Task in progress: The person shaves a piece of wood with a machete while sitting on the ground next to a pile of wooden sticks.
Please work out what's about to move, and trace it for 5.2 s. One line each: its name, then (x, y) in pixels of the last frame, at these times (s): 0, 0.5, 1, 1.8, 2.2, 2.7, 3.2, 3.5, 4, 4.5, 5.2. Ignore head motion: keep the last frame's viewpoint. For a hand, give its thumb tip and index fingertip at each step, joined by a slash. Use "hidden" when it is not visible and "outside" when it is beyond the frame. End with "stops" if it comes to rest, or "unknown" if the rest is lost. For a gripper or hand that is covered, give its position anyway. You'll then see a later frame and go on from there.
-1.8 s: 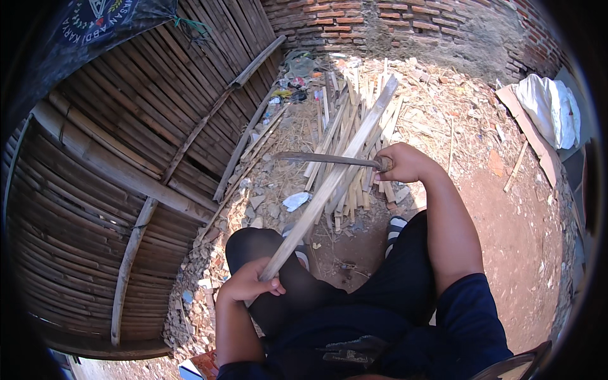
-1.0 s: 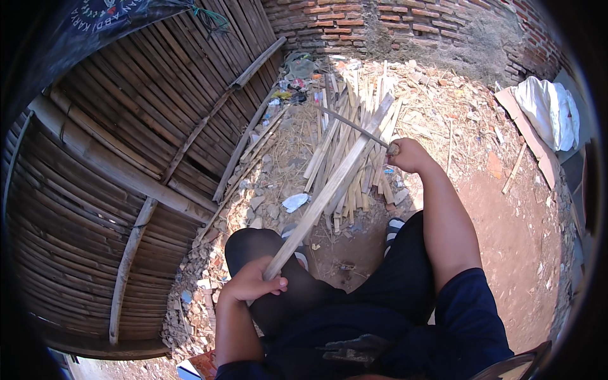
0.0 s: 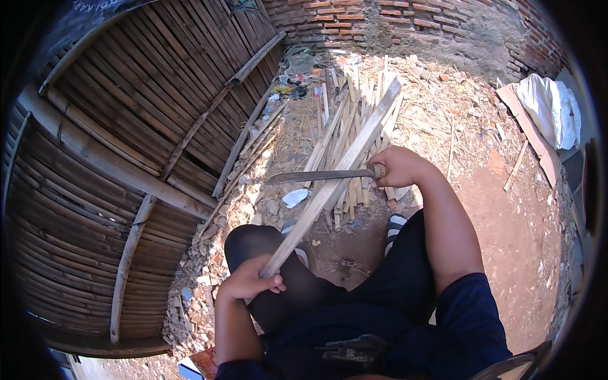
machete: (329, 175) (334, 161) (354, 142) (333, 148) (335, 153) (334, 161) (328, 158) (360, 117) (336, 144) (317, 196) (325, 172)
long pale wooden slat: (328, 188) (328, 189) (333, 192) (329, 187) (333, 186) (332, 187) (325, 181) stops
right hand: (376, 187)/(373, 170) (379, 182)/(376, 166) (381, 173)/(380, 158) (375, 182)/(369, 170) (377, 182)/(372, 170) (379, 180)/(375, 164) (374, 178)/(373, 164) (387, 155)/(392, 144) (377, 172)/(377, 160) (369, 194)/(369, 178) (373, 178)/(375, 163)

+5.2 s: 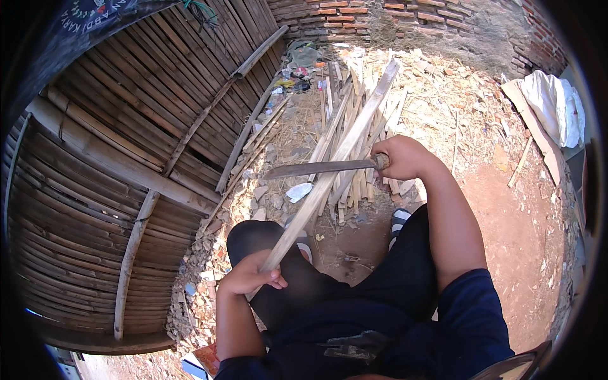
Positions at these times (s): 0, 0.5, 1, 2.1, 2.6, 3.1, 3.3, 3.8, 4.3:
machete: (329, 166) (318, 195) (328, 151) (364, 106) (370, 98) (351, 113) (358, 104) (341, 122) (314, 173)
long pale wooden slat: (329, 175) (328, 175) (326, 167) (330, 169) (327, 169) (325, 165) (328, 165) (325, 160) (324, 159)
right hand: (377, 173)/(379, 158) (370, 192)/(369, 176) (375, 172)/(377, 158) (388, 148)/(395, 139) (389, 143)/(396, 136) (382, 150)/(386, 140) (386, 146)/(391, 137) (381, 153)/(386, 142) (366, 175)/(370, 161)

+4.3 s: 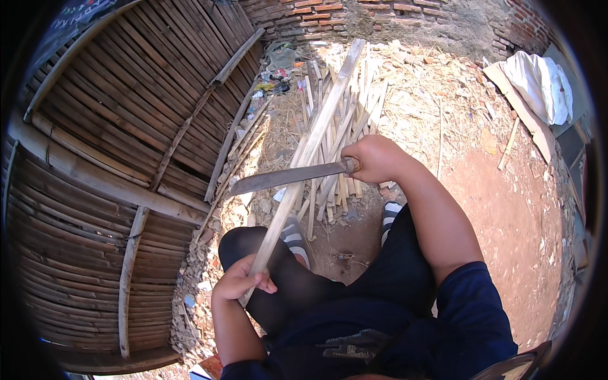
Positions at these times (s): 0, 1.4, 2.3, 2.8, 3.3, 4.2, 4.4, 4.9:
machete: (297, 175) (326, 122) (328, 123) (347, 99) (336, 113) (311, 163) (323, 147) (310, 187)
long pale wooden slat: (306, 160) (306, 172) (311, 163) (312, 167) stops
left hand: (261, 276)/(271, 267) (266, 274)/(272, 266) (268, 270)/(275, 265) (273, 268)/(276, 265) (271, 268)/(275, 264) (275, 271)/(277, 267) (274, 272)/(276, 267) (269, 275)/(273, 267)
right hand: (351, 173)/(354, 158) (370, 151)/(371, 140) (367, 153)/(370, 141) (372, 141)/(377, 130) (370, 150)/(374, 140) (361, 174)/(361, 159) (366, 166)/(368, 154) (360, 172)/(361, 159)

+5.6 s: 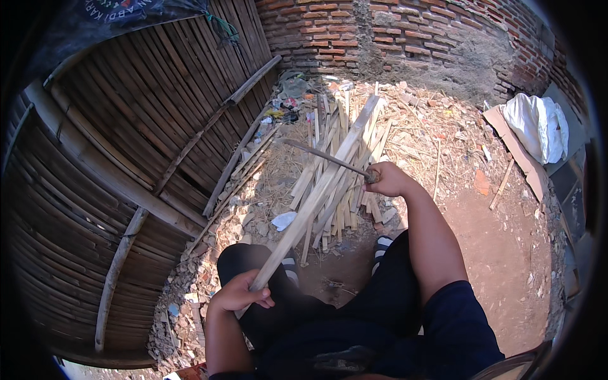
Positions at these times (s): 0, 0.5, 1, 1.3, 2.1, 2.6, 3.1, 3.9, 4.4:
machete: (333, 160) (309, 217) (304, 204) (338, 150) (304, 205) (329, 165) (341, 147) (304, 205) (315, 181)
right hand: (365, 191)/(368, 181) (357, 209)/(358, 195) (354, 205)/(355, 191) (365, 183)/(368, 173) (354, 207)/(354, 196) (362, 191)/(366, 181) (365, 182)/(371, 174) (352, 210)/(351, 198) (356, 199)/(357, 188)

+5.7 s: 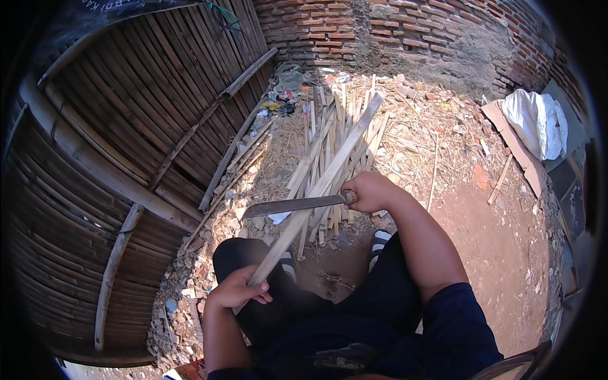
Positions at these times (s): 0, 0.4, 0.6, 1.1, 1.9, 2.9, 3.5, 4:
machete: (301, 203) (340, 140) (312, 178) (322, 163) (310, 188) (315, 177) (312, 181) (322, 171)
right hand: (352, 206)/(350, 194) (366, 174)/(370, 164) (356, 195)/(355, 182) (357, 188)/(359, 175) (354, 198)/(354, 185) (357, 194)/(359, 183) (356, 195)/(357, 185) (359, 191)/(362, 180)

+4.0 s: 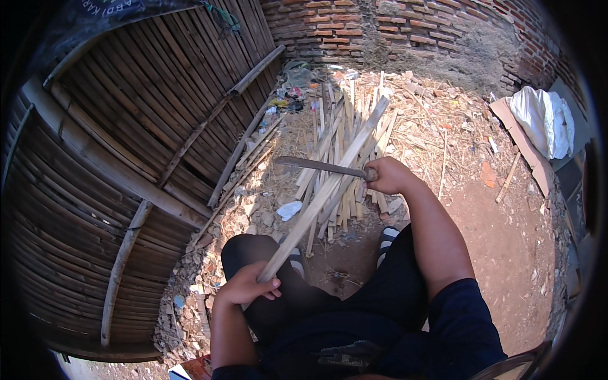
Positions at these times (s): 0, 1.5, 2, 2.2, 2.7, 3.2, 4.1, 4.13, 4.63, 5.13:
machete: (329, 168) (325, 168) (326, 168) (339, 150) (343, 141) (353, 130) (307, 206) (309, 193) (305, 212) (316, 178)
right hand: (366, 188)/(368, 177) (363, 190)/(366, 177) (364, 189)/(366, 176) (370, 180)/(374, 167) (371, 173)/(376, 163) (375, 166)/(379, 157) (357, 195)/(359, 184) (360, 190)/(361, 180) (359, 199)/(357, 186) (366, 190)/(366, 177)

